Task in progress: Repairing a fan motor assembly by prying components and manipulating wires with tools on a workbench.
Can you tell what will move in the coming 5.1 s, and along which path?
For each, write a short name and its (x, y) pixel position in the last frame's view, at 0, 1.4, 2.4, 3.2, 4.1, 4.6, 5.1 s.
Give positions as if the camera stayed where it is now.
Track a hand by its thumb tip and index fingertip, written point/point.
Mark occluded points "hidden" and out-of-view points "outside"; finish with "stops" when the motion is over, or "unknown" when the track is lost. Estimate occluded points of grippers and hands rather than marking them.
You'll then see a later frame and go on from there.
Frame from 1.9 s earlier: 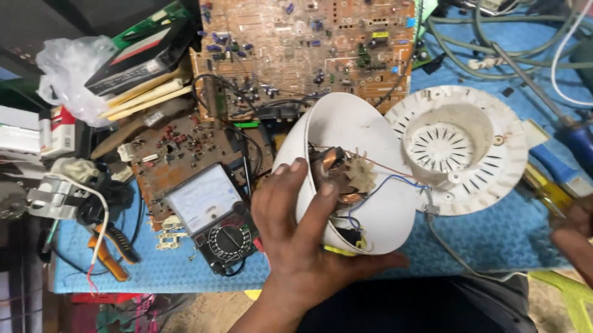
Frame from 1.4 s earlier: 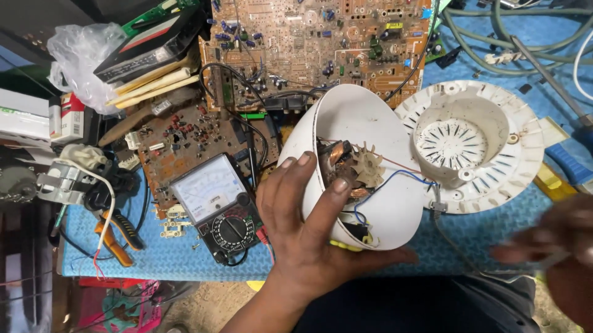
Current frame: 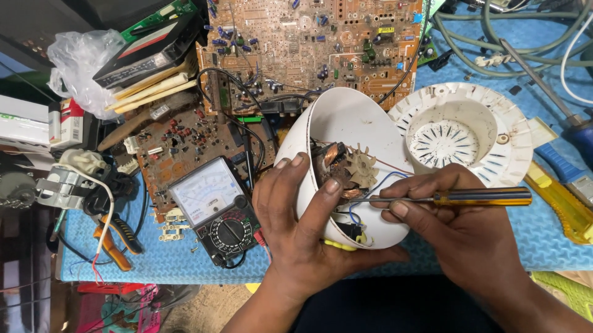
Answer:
yellow and black screwdriver: (445, 198) (443, 198) (385, 233) (384, 234) (385, 230) (403, 223) (419, 217)
left hand: (406, 253)/(334, 187) (408, 253)/(335, 183) (347, 223)/(299, 203) (390, 244)/(303, 206) (398, 248)/(305, 204) (406, 258)/(304, 205) (408, 254)/(308, 209)
right hand: (398, 209)/(421, 200) (401, 210)/(422, 200) (384, 231)/(348, 200) (361, 223)/(346, 199) (357, 222)/(340, 196) (547, 119)/(544, 112) (401, 230)/(385, 195)

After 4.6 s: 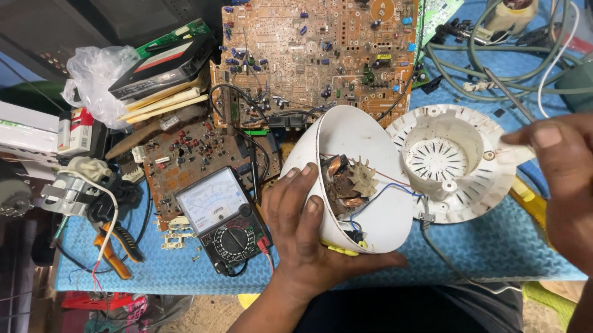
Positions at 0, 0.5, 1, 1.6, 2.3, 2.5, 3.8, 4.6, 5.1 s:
white motor housing with motor: (348, 179) (346, 179) (341, 182) (340, 183) (351, 162) (355, 155) (348, 153) stops
yellow and black screwdriver: (401, 230) (415, 226) (402, 204) (395, 205) (520, 206) (506, 203) (425, 225) stops
left hand: (404, 262)/(315, 206) (407, 257)/(318, 210) (409, 261)/(339, 228) (406, 261)/(339, 230) (382, 242)/(323, 148) (370, 236)/(309, 131) (362, 233)/(300, 121) stops
right hand: (526, 136)/(523, 131) (398, 238)/(383, 204) (372, 217)/(378, 219) (373, 216)/(370, 215) (512, 229)/(487, 184) (506, 233)/(473, 193) (398, 227)/(394, 208) stops

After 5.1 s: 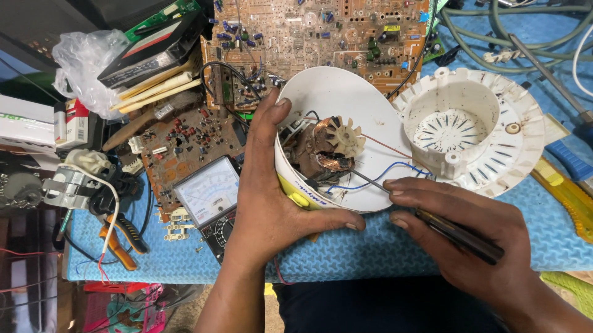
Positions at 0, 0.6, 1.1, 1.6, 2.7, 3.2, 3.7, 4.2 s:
white motor housing with motor: (341, 141) (341, 140) (342, 139) (342, 139) (347, 138) (338, 142) (327, 144) (324, 147)
yellow and black screwdriver: (426, 216) (426, 216) (428, 214) (427, 214) (429, 215) (416, 224) stops
right hand: (398, 222)/(393, 200) (397, 221)/(391, 199) (399, 216)/(395, 199) (398, 219)/(394, 198) (402, 221)/(394, 202) (386, 233)/(383, 207) (387, 225)/(384, 204) (389, 222)/(386, 204)

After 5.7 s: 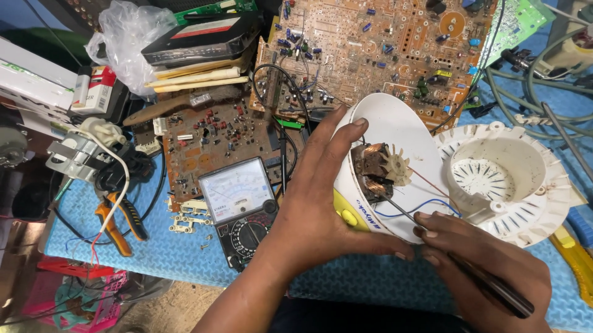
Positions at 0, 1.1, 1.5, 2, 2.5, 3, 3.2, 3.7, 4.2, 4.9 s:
yellow and black screwdriver: (454, 255) (455, 258) (458, 255) (455, 257) (457, 255) (454, 260) (463, 255) (469, 246) (475, 231) (465, 259)
right hand: (429, 258)/(429, 239) (420, 250)/(422, 233) (420, 239)/(407, 219) (420, 238)/(406, 217) (424, 235)/(408, 214) (419, 235)/(409, 215) (426, 232)/(410, 212) (428, 224)/(406, 211) (428, 219)/(407, 208) (426, 239)/(411, 220)

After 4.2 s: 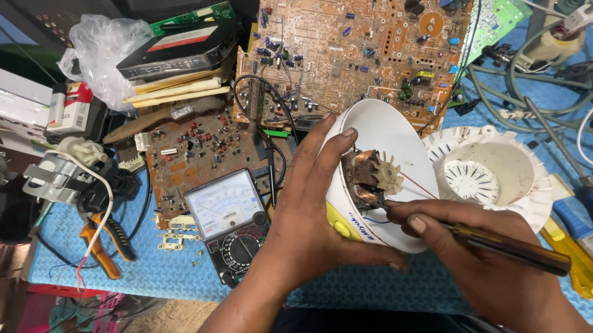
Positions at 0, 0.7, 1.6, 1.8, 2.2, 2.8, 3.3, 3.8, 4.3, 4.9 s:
yellow and black screwdriver: (464, 232) (456, 261) (453, 256) (449, 256) (455, 261) (451, 262) stops
right hand: (417, 222)/(396, 212) (416, 242)/(400, 224) (414, 237)/(398, 219) (412, 236)/(395, 218) (414, 239)/(402, 224) (410, 240)/(398, 223) (412, 241)/(399, 224) (413, 240)/(401, 223) (412, 241)/(401, 224) (410, 241)/(397, 222)

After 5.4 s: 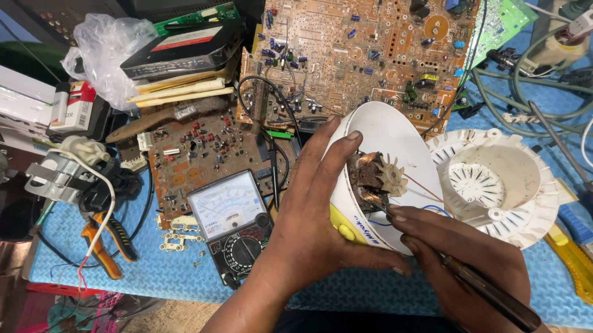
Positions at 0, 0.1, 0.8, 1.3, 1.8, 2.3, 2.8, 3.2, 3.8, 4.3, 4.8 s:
yellow and black screwdriver: (450, 263) (450, 262) (460, 259) (456, 263) (449, 247) (456, 260) (454, 258) (457, 262) (456, 265) (464, 261) (501, 272)
left hand: (402, 271)/(355, 138) (403, 272)/(356, 139) (402, 270)/(356, 136) (402, 270)/(356, 136) (402, 271)/(357, 137) (401, 271)/(354, 137) (398, 269)/(353, 136) (397, 269)/(351, 139) (399, 270)/(352, 140) (399, 271)/(354, 139) (401, 272)/(340, 145)
right hand: (413, 243)/(396, 222) (413, 241)/(395, 220) (414, 237)/(402, 224) (415, 248)/(403, 225) (412, 235)/(399, 215) (414, 242)/(402, 223) (414, 239)/(402, 220) (414, 244)/(402, 226) (414, 246)/(402, 228) (422, 242)/(411, 228) (453, 275)/(456, 249)

